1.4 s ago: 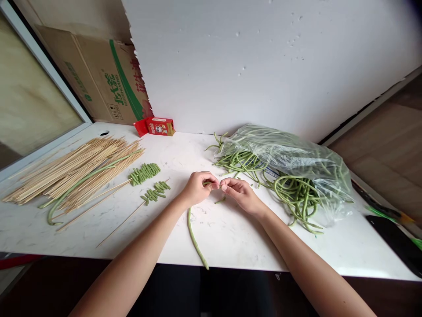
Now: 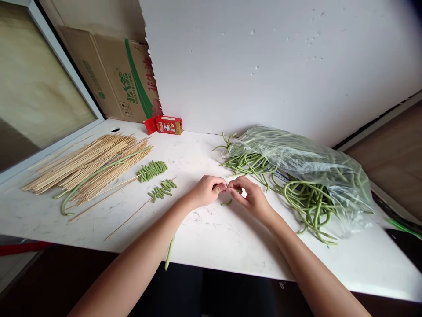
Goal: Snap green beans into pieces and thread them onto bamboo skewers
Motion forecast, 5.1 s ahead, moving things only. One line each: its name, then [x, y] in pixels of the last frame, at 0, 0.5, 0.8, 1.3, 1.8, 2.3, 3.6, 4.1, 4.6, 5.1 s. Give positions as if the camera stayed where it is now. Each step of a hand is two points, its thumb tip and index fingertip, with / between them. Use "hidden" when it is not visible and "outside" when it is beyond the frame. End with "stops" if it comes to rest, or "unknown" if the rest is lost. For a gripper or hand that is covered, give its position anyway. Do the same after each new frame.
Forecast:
long green bean: [172, 242] [172, 237] [178, 228] [183, 220] [197, 208] [194, 211] [194, 207] [197, 207] [201, 207] [192, 213]
short green bean piece: hidden [235, 185] [225, 198] stops
left hand: [227, 185]/[225, 194] [223, 179]/[219, 187] [221, 177]/[220, 183] [224, 181]/[227, 175] [228, 182]/[224, 178] [229, 182]/[227, 179] [218, 171]/[222, 168] [228, 184]/[227, 172] [229, 183]/[226, 180] [224, 184]/[226, 185]
right hand: [230, 189]/[228, 190] [236, 187]/[233, 187] [222, 204]/[220, 200] [230, 186]/[229, 177] [239, 178]/[238, 175] [233, 183]/[233, 180] [220, 192]/[216, 191] [229, 184]/[227, 179] [232, 182]/[231, 180] [229, 186]/[226, 188]

